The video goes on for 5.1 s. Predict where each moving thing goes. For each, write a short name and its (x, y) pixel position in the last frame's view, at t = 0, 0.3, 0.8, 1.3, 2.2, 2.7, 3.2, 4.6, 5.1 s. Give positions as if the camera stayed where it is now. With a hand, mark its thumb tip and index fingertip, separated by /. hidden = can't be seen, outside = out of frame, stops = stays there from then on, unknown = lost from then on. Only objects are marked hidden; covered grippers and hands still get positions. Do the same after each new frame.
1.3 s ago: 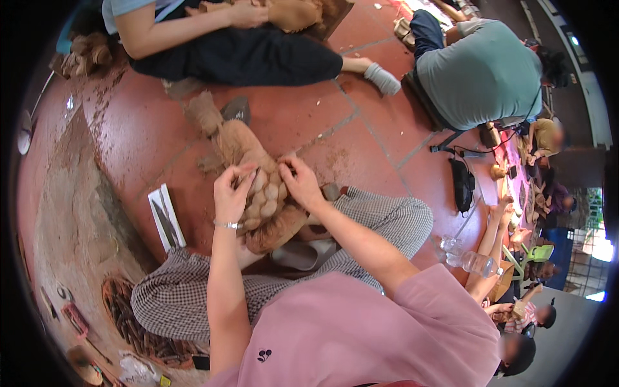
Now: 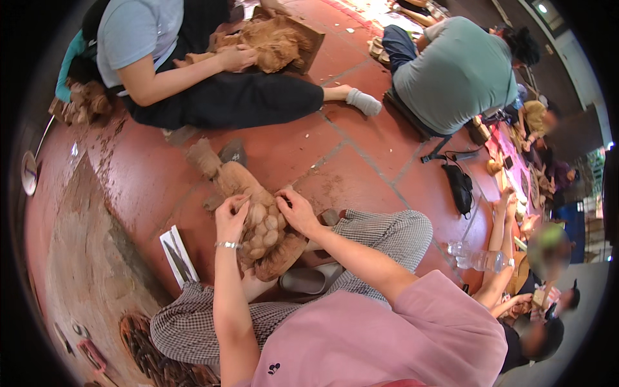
small folded piece of sandpaper: (241, 202) (238, 201) (240, 197) (233, 209) (229, 209) (235, 209) (237, 203) (246, 201) (251, 218)
left hand: (246, 203)/(245, 199) (243, 201)/(243, 197) (241, 201)/(240, 197) (237, 208)/(237, 201) (232, 211)/(232, 205) (238, 207)/(234, 213) (240, 200)/(235, 209) (249, 204)/(245, 204) (254, 218)/(251, 218)

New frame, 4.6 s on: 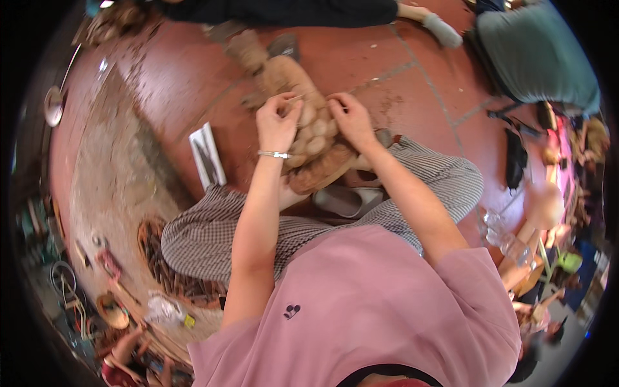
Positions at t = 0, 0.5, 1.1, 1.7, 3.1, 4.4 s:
small folded piece of sandpaper: (293, 101) (296, 121) (297, 120) (299, 119) hidden (273, 106)
left hand: (296, 105)/(291, 105) (300, 121)/(296, 120) (303, 122)/(297, 123) (307, 116)/(299, 119) (309, 97)/(301, 100) (270, 107)/(265, 103)
right hand: (330, 102)/(330, 99) (334, 101)/(333, 97) (337, 99)/(335, 97) (337, 98)/(336, 96) (332, 101)/(332, 98) (291, 135)/(276, 120)

